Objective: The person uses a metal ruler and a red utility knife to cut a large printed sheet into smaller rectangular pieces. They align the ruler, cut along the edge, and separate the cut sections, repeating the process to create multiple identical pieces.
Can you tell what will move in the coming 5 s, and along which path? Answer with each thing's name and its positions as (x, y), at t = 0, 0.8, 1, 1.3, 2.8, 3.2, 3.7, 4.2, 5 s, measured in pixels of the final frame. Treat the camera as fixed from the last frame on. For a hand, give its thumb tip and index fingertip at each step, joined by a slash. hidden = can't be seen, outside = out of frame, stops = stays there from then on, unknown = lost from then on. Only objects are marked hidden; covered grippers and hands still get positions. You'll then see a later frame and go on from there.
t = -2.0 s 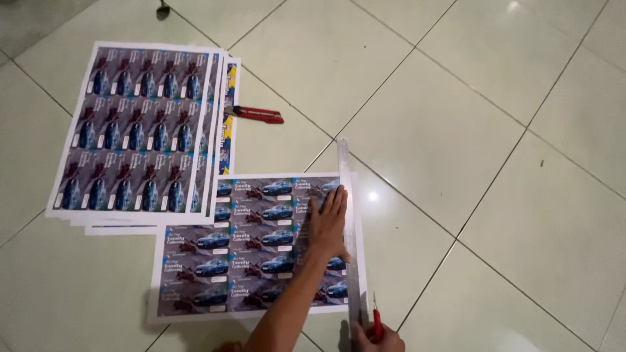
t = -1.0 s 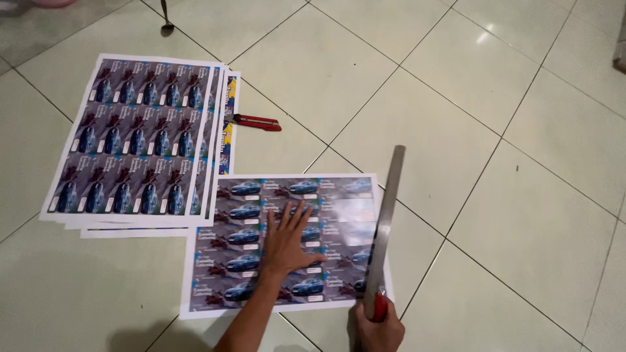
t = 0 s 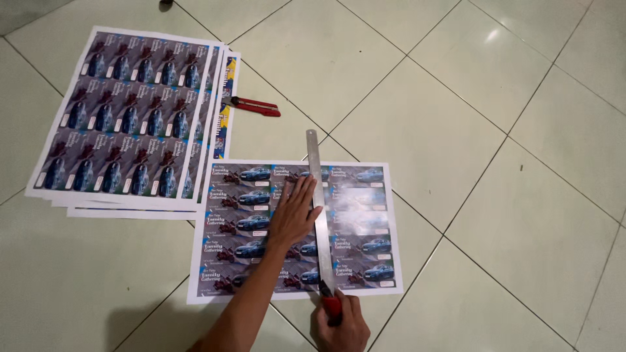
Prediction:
red utility knife: (332, 305) (338, 311) (344, 311) (342, 310) (338, 315) (338, 314) (337, 314) (339, 325) (340, 325)
left hand: (323, 212)/(316, 184) (324, 208)/(318, 182) (324, 189)/(316, 162) (321, 195)/(318, 166) (326, 203)/(324, 176) stops
right hand: (322, 311)/(335, 296) (318, 317)/(339, 305) (330, 312)/(347, 299) (331, 316)/(347, 293) (318, 320)/(337, 306) (318, 319)/(338, 306) (320, 318)/(338, 306) (321, 332)/(336, 315) (323, 332)/(337, 317)

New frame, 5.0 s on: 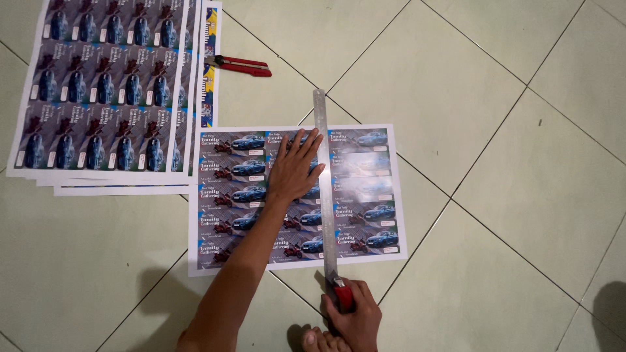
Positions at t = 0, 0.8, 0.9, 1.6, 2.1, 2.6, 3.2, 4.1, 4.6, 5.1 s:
red utility knife: (343, 294) (343, 295) (343, 295) (342, 295) (343, 294) (343, 293) (349, 292) (362, 277) (351, 233) (351, 218)
left hand: (324, 170)/(322, 140) (325, 170)/(322, 140) (325, 170)/(322, 140) (325, 170)/(322, 140) (325, 169)/(321, 140) (324, 169)/(322, 140) (325, 169)/(322, 140) (326, 168)/(322, 137) (326, 170)/(322, 137) (329, 212)/(322, 142)
right hand: (326, 302)/(340, 287) (325, 303)/(340, 286) (325, 302)/(340, 286) (325, 302)/(340, 288) (325, 302)/(339, 287) (325, 302)/(339, 287) (327, 302)/(344, 296) (338, 279)/(348, 284) (335, 239)/(351, 241) (332, 227)/(347, 222)

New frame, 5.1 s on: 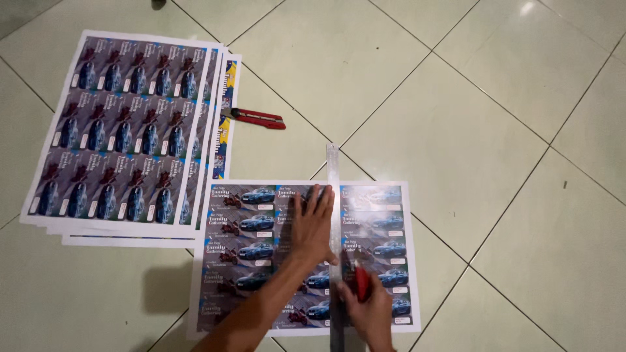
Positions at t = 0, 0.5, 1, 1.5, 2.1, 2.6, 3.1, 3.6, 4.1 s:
red utility knife: (361, 282) (344, 203) (341, 203) (341, 214) (341, 227) (340, 250) (342, 253) (341, 273) (342, 276)
left hand: (339, 271)/(334, 197) (330, 248)/(337, 198) (327, 260)/(335, 200) (327, 252)/(336, 197) (322, 255)/(336, 225) (326, 269)/(336, 220) (327, 263)/(336, 242) (329, 292)/(338, 241) (328, 290)/(338, 262)
right hand: (341, 291)/(357, 284) (346, 205)/(332, 230) (343, 205)/(333, 229) (337, 212)/(330, 241) (337, 228)/(337, 250) (344, 253)/(341, 281) (346, 254)/(342, 287) (344, 278)/(337, 305) (346, 280)/(337, 309)

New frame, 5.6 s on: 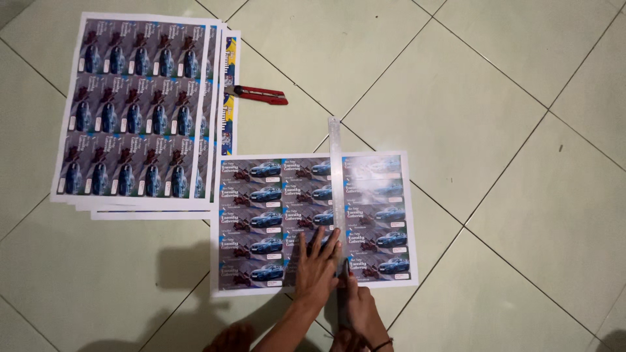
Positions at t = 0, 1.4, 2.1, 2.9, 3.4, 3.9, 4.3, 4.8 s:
red utility knife: (347, 275) (350, 300) (392, 279) (364, 286) (391, 266) (395, 267) (357, 306) (352, 294)
left hand: (339, 287)/(343, 248) (347, 297)/(343, 245) (376, 259)/(370, 215) (351, 281)/(341, 216) (346, 282)/(340, 217) (344, 281)/(338, 218) (333, 257)/(325, 224) (331, 286)/(324, 236)
right hand: (352, 279)/(346, 300) (357, 309)/(346, 315) (374, 288)/(398, 259) (340, 330)/(372, 292) (369, 274)/(393, 284) (370, 275)/(393, 283) (334, 317)/(355, 310) (338, 311)/(355, 307)

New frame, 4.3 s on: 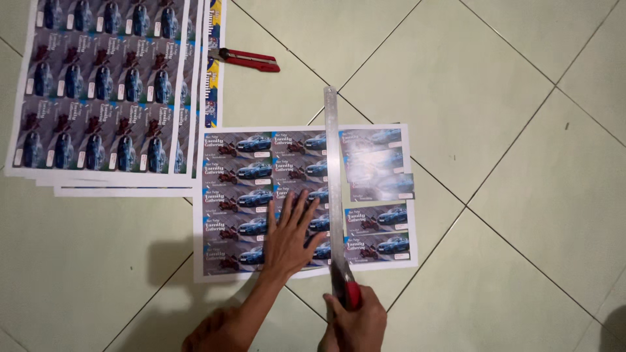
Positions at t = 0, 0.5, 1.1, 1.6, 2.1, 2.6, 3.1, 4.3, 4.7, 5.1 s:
long metal ruler: (335, 198) (331, 198) (368, 186) (335, 204) stops
red utility knife: (352, 291) (346, 279) (382, 281) (351, 305) (348, 308) stops
left hand: (327, 239)/(319, 204) (324, 271)/(317, 216) (321, 271)/(316, 218) (326, 191)/(321, 162) (331, 195)/(324, 163) (327, 187)/(320, 156) (332, 192)/(325, 158) (333, 194)/(330, 162) stops
right hand: (327, 303)/(349, 296) (332, 297)/(350, 292) (362, 290)/(371, 289) (340, 314)/(351, 303) (330, 314)/(348, 298) stops

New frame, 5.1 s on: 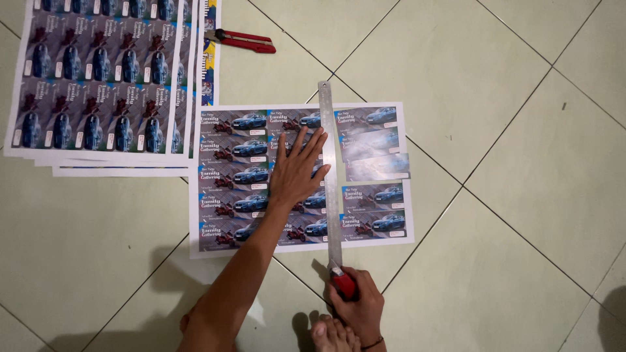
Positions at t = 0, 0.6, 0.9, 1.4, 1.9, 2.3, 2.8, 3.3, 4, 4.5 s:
red utility knife: (343, 283) (344, 283) (343, 282) (343, 283) (343, 282) (343, 282) (343, 282) (356, 249) (355, 251) (342, 231)
left hand: (330, 171)/(327, 139) (330, 171)/(326, 139) (330, 171)/(327, 139) (330, 171)/(326, 139) (330, 171)/(328, 139) (330, 171)/(328, 139) (331, 171)/(327, 139) (331, 173)/(326, 139) (337, 234)/(331, 160) (338, 239)/(332, 160)
right hand: (331, 290)/(344, 274) (331, 289)/(344, 276) (330, 289)/(343, 276) (330, 289)/(344, 276) (330, 289)/(344, 276) (331, 288)/(343, 276) (331, 289)/(344, 276) (340, 261)/(354, 266) (343, 261)/(354, 263) (346, 241)/(342, 266)

